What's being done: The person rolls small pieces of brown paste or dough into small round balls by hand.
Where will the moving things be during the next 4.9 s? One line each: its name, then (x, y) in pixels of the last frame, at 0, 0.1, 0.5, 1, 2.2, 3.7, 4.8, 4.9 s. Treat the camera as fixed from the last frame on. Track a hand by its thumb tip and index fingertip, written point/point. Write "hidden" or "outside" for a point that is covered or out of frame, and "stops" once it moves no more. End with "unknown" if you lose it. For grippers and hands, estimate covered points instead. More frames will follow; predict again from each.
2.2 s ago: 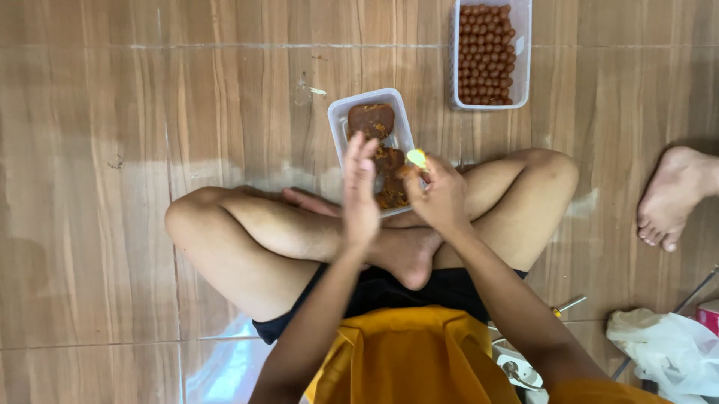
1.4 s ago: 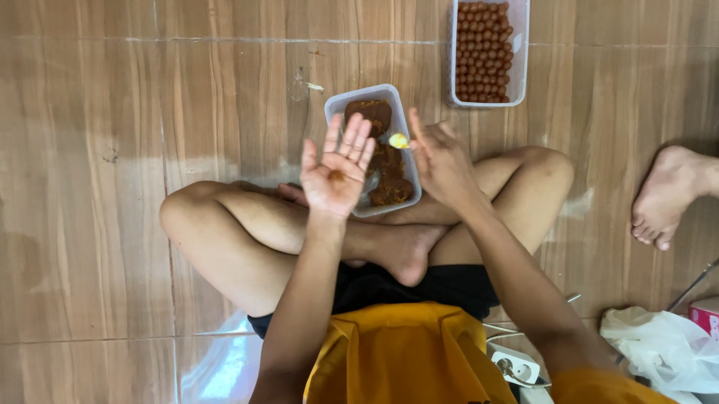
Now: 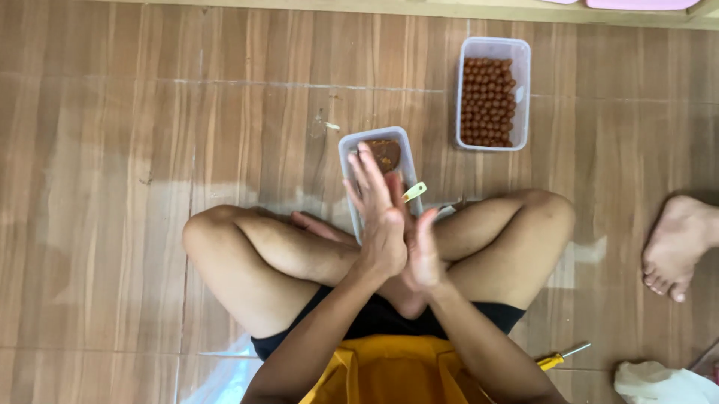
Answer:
left hand: (425, 209)/(381, 164) (431, 230)/(384, 173) (473, 250)/(437, 184) (466, 254)/(459, 181) (491, 335)/(520, 259) (454, 259)/(430, 219) (467, 352)/(507, 285) (486, 377)/(531, 303)
right hand: (448, 206)/(405, 172) (461, 200)/(412, 167) (481, 234)/(450, 162) (487, 198)/(431, 161) (465, 205)/(398, 182) (450, 202)/(372, 198) (463, 211)/(384, 198) (446, 212)/(368, 212)

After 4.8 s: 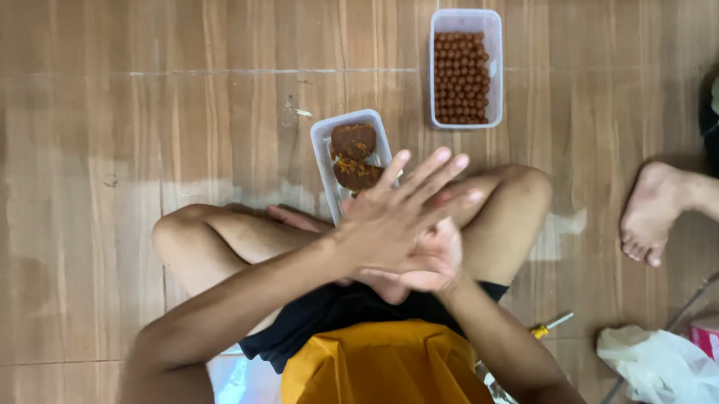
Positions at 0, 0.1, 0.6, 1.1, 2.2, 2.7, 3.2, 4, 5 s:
small pale yellow measuring spoon: (392, 186) (392, 186) (392, 186) (392, 186) (392, 186) (392, 186) (392, 186) (378, 185) (383, 216)
left hand: (455, 339)/(494, 269) (475, 363)/(518, 286) (490, 311)/(520, 275) (505, 375)/(566, 321) (215, 140)/(263, 129) (229, 139)/(276, 133) (230, 138)/(276, 133) (224, 134)/(271, 124) (233, 134)/(275, 127)
right hand: (447, 196)/(366, 187) (431, 198)/(351, 202) (452, 213)/(359, 202) (473, 186)/(379, 184) (488, 106)/(486, 101) (492, 56)/(491, 37) (481, 62)/(472, 47) (396, 191)/(387, 184) (393, 217)/(396, 215)

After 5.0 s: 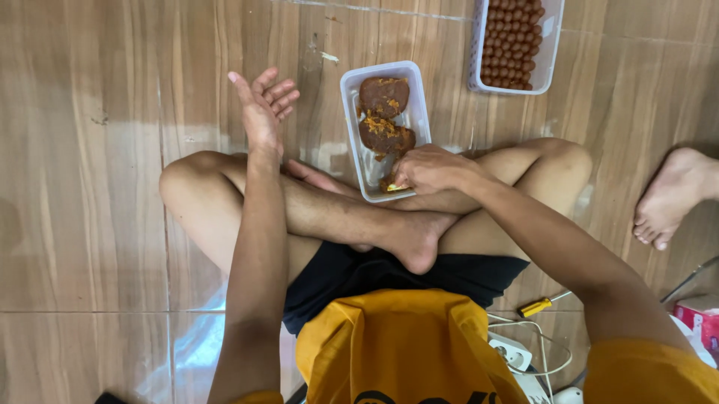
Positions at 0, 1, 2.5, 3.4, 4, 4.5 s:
small pale yellow measuring spoon: (398, 186) (429, 145) (392, 183) (407, 165) (423, 162) (426, 164)
small piece of brown dough: hidden (416, 134) hidden (398, 168) (417, 159) (420, 160)
left hand: (230, 76)/(277, 70) (234, 74)/(279, 69) (240, 75)/(280, 72) (244, 74)/(283, 73) stops
right hand: (407, 188)/(412, 186) (438, 152)/(430, 143) (400, 193)/(397, 181) (417, 168)/(410, 166) (422, 163)/(424, 171) (431, 162)/(430, 183)

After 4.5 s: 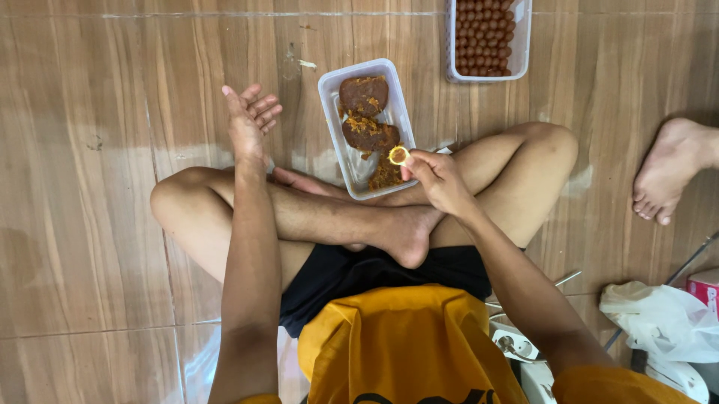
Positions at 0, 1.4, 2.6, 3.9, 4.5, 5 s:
small pale yellow measuring spoon: (403, 158) (406, 169) (407, 167) (403, 175) stops
small piece of brown dough: (398, 155) (405, 169) (404, 166) (400, 174) stops
left hand: (224, 89)/(260, 86) (252, 88)/(273, 91) (258, 90)/(275, 92) (280, 96)/(286, 99) (288, 100)/(291, 103) (289, 101)/(291, 104)
right hand: (408, 156)/(411, 177) (409, 161)/(418, 191) (407, 170)/(405, 190) (401, 180)/(402, 194) (395, 184)/(396, 197) (396, 184)/(396, 196)

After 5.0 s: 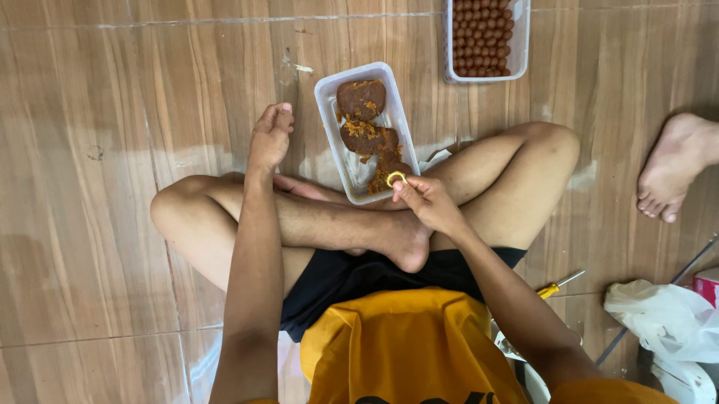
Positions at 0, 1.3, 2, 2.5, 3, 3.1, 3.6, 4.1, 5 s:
small pale yellow measuring spoon: (399, 181) (426, 175) (389, 150) (383, 143) (387, 142) (387, 144) (393, 145) stops
small piece of brown dough: (395, 180) (425, 175) (373, 165) (358, 173) (327, 168) (327, 173) hidden hidden hidden
left hand: (289, 106)/(291, 109) (285, 104)/(289, 106) (346, 137)/(350, 106) (338, 130)/(354, 112) (285, 135)/(307, 108) (281, 140)/(301, 112) (392, 184)/(353, 130) (409, 168)/(366, 105) (457, 285)/(489, 215)
right hand: (396, 187)/(397, 199) (432, 181)/(440, 199) (378, 155)/(395, 161) (357, 179)/(384, 157) (382, 147)/(375, 137) (383, 149)/(375, 140) (434, 134)/(379, 96) (413, 153)/(340, 148) (434, 147)/(339, 157)

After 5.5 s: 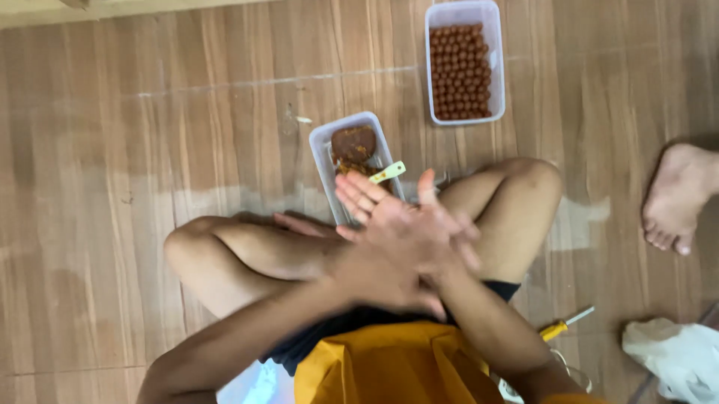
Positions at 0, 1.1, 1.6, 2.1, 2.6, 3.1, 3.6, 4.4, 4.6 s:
small piece of brown dough: hidden hidden hidden hidden hidden (504, 52) (487, 35) hidden hidden
left hand: (450, 337)/(488, 281) (456, 326)/(484, 263) (467, 345)/(512, 286) (391, 202)/(373, 142) (192, 173)/(222, 151) (201, 185)/(238, 160) (201, 176)/(239, 153) stops
right hand: (423, 175)/(341, 182) (423, 175)/(334, 195) (434, 200)/(367, 182) (409, 197)/(358, 202) (453, 132)/(435, 136) (514, 34)/(498, 55) (483, 37)/(478, 21) (430, 82)/(421, 75) (397, 153)/(388, 145)

